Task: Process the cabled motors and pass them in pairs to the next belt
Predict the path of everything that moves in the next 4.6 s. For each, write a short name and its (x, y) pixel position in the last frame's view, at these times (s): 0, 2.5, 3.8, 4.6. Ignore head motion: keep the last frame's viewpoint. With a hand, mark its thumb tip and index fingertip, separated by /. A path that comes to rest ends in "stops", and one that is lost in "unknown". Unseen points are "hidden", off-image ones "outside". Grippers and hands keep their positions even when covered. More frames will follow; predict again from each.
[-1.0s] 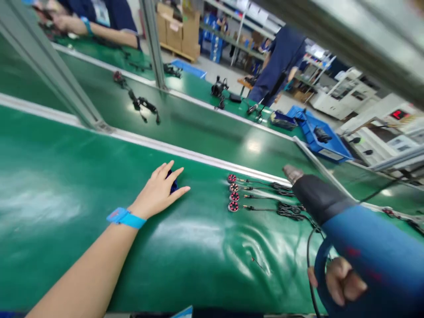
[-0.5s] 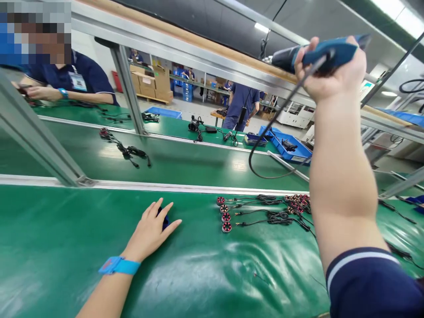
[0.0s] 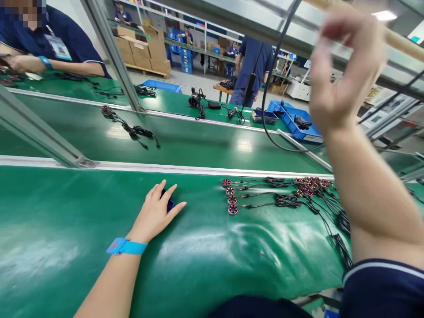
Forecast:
bunch of four cabled motors: (265, 194) (321, 207) hidden hidden
pair of cabled motors: (129, 129) (129, 129) (167, 131) (211, 151)
left hand: (183, 203)/(175, 187) (176, 201)/(175, 184) (210, 225)/(209, 202) (208, 207)/(209, 188)
right hand: (326, 62)/(322, 30) (284, 188)/(291, 178) (193, 140)/(196, 137) (232, 157)/(234, 155)

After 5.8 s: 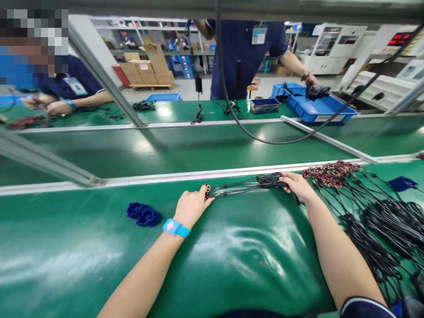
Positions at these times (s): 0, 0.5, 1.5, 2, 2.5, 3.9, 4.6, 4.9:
pair of cabled motors: (246, 185) (237, 197) (231, 193) (228, 192) (226, 193) (231, 189) (231, 192) (232, 192)
left hand: (212, 197)/(205, 189) (207, 214)/(205, 206) (197, 200)/(200, 196) (200, 200)/(203, 198) (199, 201)/(205, 197) (206, 196)/(210, 193) (202, 198)/(203, 199) (205, 194)/(205, 195)
right hand: (279, 178)/(278, 177) (270, 195)/(270, 187) (214, 192)/(214, 194) (211, 192)/(213, 196) (219, 183)/(217, 185) (210, 183)/(213, 187) (219, 187)/(213, 182) (219, 195)/(217, 190)

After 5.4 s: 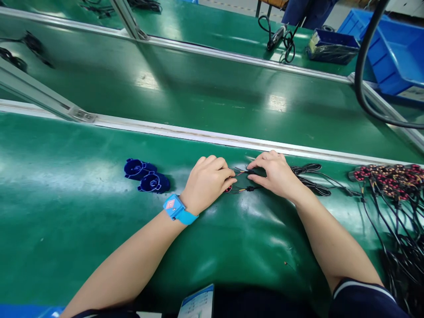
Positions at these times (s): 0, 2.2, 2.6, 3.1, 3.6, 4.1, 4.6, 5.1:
pair of cabled motors: (273, 178) (286, 182) stops
blue plastic motor housing: (154, 183) hidden (266, 238) (270, 240) (276, 242) (277, 245) (275, 242) (275, 238)
single cabled motor: hidden (364, 180) (354, 174) (364, 196) (288, 251) (288, 254) (290, 259) (281, 245)
right hand: (250, 176)/(248, 169) (365, 182)/(362, 180) (354, 178)/(353, 173) (370, 211)/(366, 199) (303, 258)/(298, 257) (304, 262)/(297, 260) (312, 270)/(298, 268) (310, 256)/(302, 236)

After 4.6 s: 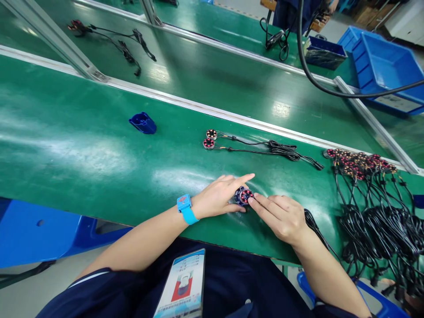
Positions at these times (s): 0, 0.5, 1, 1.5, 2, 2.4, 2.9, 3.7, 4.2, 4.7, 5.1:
blue plastic motor housing: (242, 197) (242, 194) (240, 190) (239, 191) (239, 194) (239, 195) (240, 190) (237, 188) (235, 188) (232, 188) (236, 183)
single cabled motor: (246, 196) (244, 193) (242, 190) (242, 191) (240, 192) (240, 194) (239, 189) (236, 188) (235, 188) (233, 187) (236, 185)
left hand: (243, 210)/(255, 175) (245, 210)/(249, 181) (245, 204)/(240, 193) (239, 200)/(244, 181) (244, 208)/(246, 180) (246, 208)/(245, 195) (247, 204)/(239, 187) (245, 191)/(234, 184) (242, 191)/(232, 185) (234, 191)/(233, 180) (239, 189)/(240, 187)
right hand: (261, 206)/(250, 201) (265, 202)/(261, 186) (256, 187)/(250, 175) (242, 202)/(241, 189) (255, 192)/(250, 178) (259, 187)/(254, 181) (254, 189)/(252, 184) (248, 198)/(242, 191) (246, 199)/(237, 191) (240, 196)/(237, 186) (239, 195)/(237, 185)

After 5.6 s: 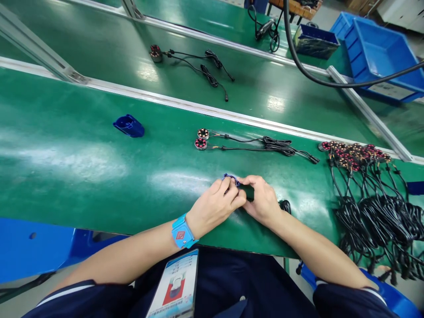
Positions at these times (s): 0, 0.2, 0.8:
left hand: (235, 196)/(240, 193) (234, 195)/(242, 189) (233, 195)/(226, 174)
right hand: (237, 194)/(241, 182) (238, 193)/(241, 183) (233, 194)/(232, 181)

